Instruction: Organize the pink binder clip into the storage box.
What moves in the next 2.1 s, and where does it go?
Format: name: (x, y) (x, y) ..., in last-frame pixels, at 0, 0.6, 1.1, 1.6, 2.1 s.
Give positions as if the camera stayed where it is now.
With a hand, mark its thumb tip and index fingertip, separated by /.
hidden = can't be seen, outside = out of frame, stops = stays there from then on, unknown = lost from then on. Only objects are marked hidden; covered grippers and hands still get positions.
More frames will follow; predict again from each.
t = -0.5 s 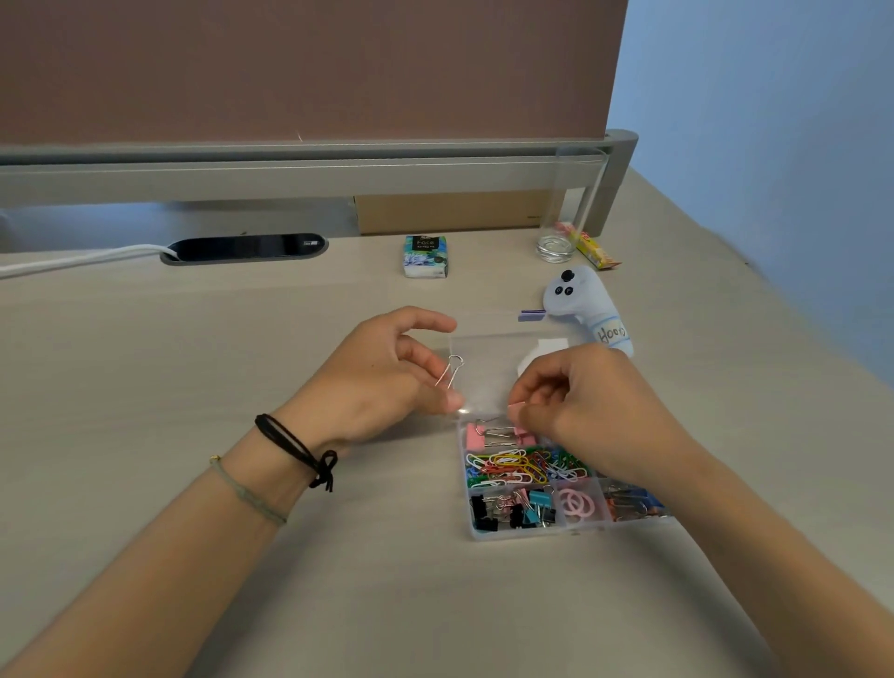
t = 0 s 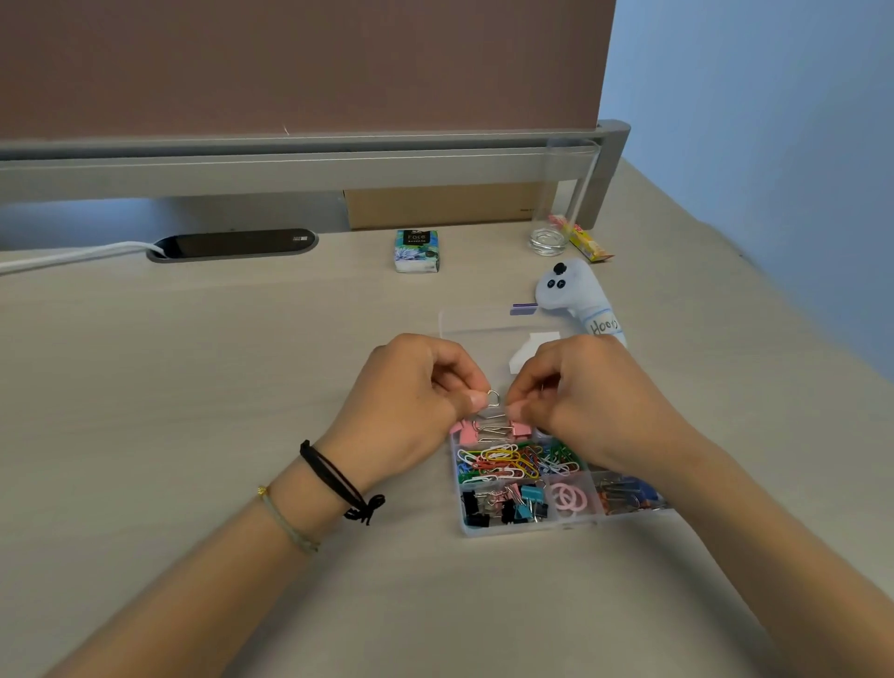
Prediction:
clear plastic storage box with hinged lid: (548, 467) (548, 467) (538, 452) (452, 415) (357, 381)
left hand: (481, 397)/(486, 396) (495, 405)/(494, 395) (448, 409)/(430, 360) (343, 328)/(361, 330) (360, 347)/(370, 321)
right hand: (513, 407)/(509, 406) (531, 315)/(516, 312) (487, 282)/(481, 289) (456, 325)/(446, 327) (383, 407)/(369, 401)

